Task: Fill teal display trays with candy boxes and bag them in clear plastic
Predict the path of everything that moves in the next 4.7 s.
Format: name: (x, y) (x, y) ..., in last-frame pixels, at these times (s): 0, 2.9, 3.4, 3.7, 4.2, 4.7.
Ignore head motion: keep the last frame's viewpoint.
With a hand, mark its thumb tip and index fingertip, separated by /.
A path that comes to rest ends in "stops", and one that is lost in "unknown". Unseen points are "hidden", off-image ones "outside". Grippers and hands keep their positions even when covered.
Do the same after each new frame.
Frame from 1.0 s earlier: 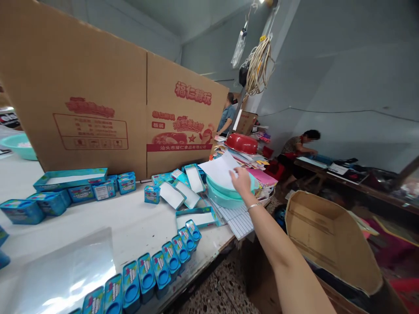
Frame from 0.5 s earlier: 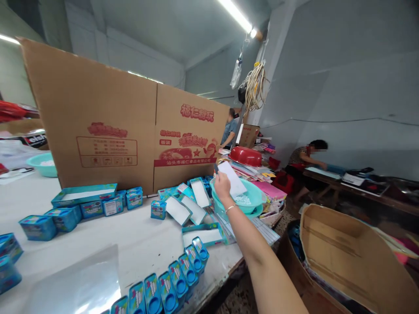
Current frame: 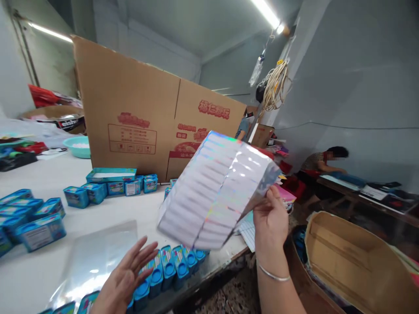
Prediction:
holographic sticker sheet: (216, 190) (181, 266) (138, 290) (121, 310) (108, 304) (104, 289)
left hand: (126, 257)/(149, 236) outside/(100, 298) outside/(71, 309) outside/(28, 307) outside/(9, 290) outside
right hand: (267, 191)/(272, 188) (215, 234)/(214, 222) (196, 256)/(199, 233) (176, 271)/(177, 249) (168, 248)/(169, 240) (180, 250)/(183, 249)

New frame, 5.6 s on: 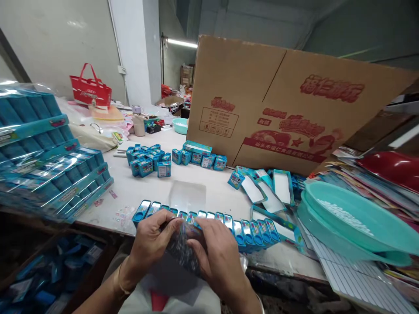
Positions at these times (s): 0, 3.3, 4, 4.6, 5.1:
holographic sticker sheet: (182, 251) (172, 260) (174, 257) (185, 260) (169, 267)
left hand: (180, 218)/(178, 228) (153, 234)/(164, 214) (180, 239)/(183, 246) (182, 243)/(183, 251) (172, 251)/(177, 236)
right hand: (190, 240)/(192, 224) (228, 252)/(214, 215) (197, 237)/(197, 240) (208, 247)/(206, 253) (195, 248)/(187, 239)

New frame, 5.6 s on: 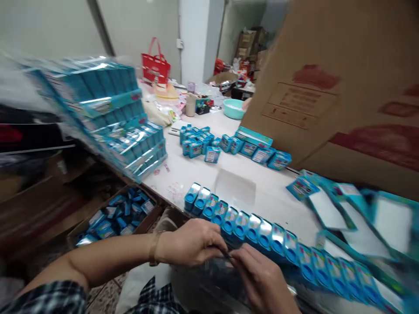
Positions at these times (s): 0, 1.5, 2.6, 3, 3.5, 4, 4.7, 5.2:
holographic sticker sheet: (216, 277) outside (220, 269) (218, 265) (226, 265) (221, 260) (219, 262) (234, 264)
teal candy box: (219, 214) (219, 214) (220, 211) (216, 211) (235, 194) (219, 206) (214, 209) (216, 209)
left hand: (223, 258)/(228, 252) (276, 291)/(280, 276) (211, 236)/(216, 251) (212, 232)/(217, 244) (211, 225)/(214, 218) (204, 223)/(205, 212) (211, 220)/(207, 206) (218, 236)/(223, 234)
right hand: (236, 261)/(229, 263) outside (212, 221)/(218, 190) (211, 223)/(215, 191) (231, 200)/(250, 173) (214, 215)/(219, 184) (207, 218)/(210, 188) (223, 253)/(218, 243)

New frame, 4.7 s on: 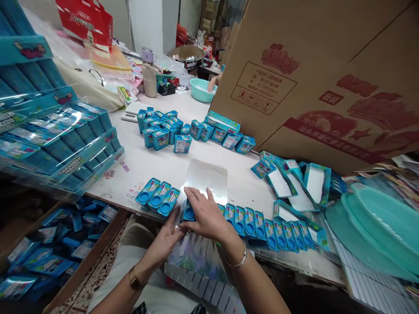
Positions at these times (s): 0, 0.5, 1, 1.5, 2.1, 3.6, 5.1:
holographic sticker sheet: (200, 266) (216, 270) (222, 285) (209, 276) (207, 271) (209, 267) (220, 291)
holographic sticker strip: hidden hidden hidden hidden (196, 229) (191, 211) (193, 213)
left hand: (186, 224)/(181, 205) (196, 244)/(202, 236) (200, 245)/(202, 227) (188, 241)/(191, 241) (188, 255)/(192, 232) (191, 221)/(185, 235) (214, 252)/(208, 271)
right hand: (182, 222)/(183, 187) (203, 262)/(197, 252) (209, 269)/(200, 257) (216, 274)/(212, 280) (198, 225)/(201, 229) (193, 205)/(193, 202) (222, 279)/(212, 260)

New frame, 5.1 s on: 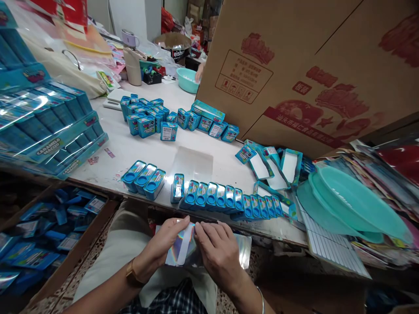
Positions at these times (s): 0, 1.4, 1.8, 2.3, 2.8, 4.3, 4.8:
holographic sticker sheet: (200, 248) (201, 245) (201, 260) (200, 247) (197, 244) (193, 253) (195, 252)
holographic sticker strip: hidden (187, 242) (193, 220) (190, 201) (190, 198) stops
left hand: (195, 217)/(190, 235) (192, 222)/(191, 217) (180, 219)/(194, 223) (189, 208)/(191, 220) (190, 204)/(190, 218) (192, 241)/(187, 252) (191, 239)/(186, 245)
right hand: (202, 240)/(193, 225) (201, 261)/(192, 263) (200, 207)/(201, 213) (196, 190)/(195, 194) (193, 187)/(193, 189) (196, 246)/(191, 240) (199, 243)/(194, 239)

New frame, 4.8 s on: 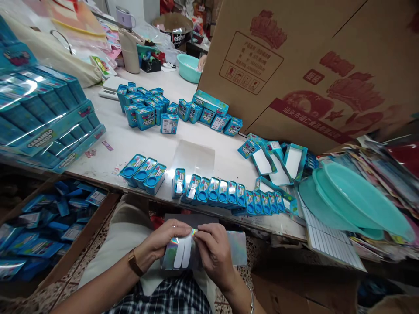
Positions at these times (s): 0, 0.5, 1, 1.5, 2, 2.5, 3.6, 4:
holographic sticker sheet: (196, 248) (194, 245) (193, 239) (171, 242) (177, 245) (167, 245) (156, 229) (162, 229)
holographic sticker strip: hidden hidden hidden hidden (173, 239) (155, 211) (147, 185) (151, 182)
left hand: (192, 235)/(188, 241) (191, 230)/(190, 237) (186, 224)/(186, 229) (167, 217)/(174, 211) (175, 226)/(180, 218) (154, 215)/(169, 218) (145, 192)/(158, 200) (149, 188)/(157, 202)
right hand: (201, 238)/(195, 235) (199, 238)/(191, 230) (196, 239)/(189, 241) (182, 228)/(172, 227) (180, 248)/(171, 250) (157, 194)/(160, 202) (154, 170)/(151, 174) (156, 171)/(155, 169)

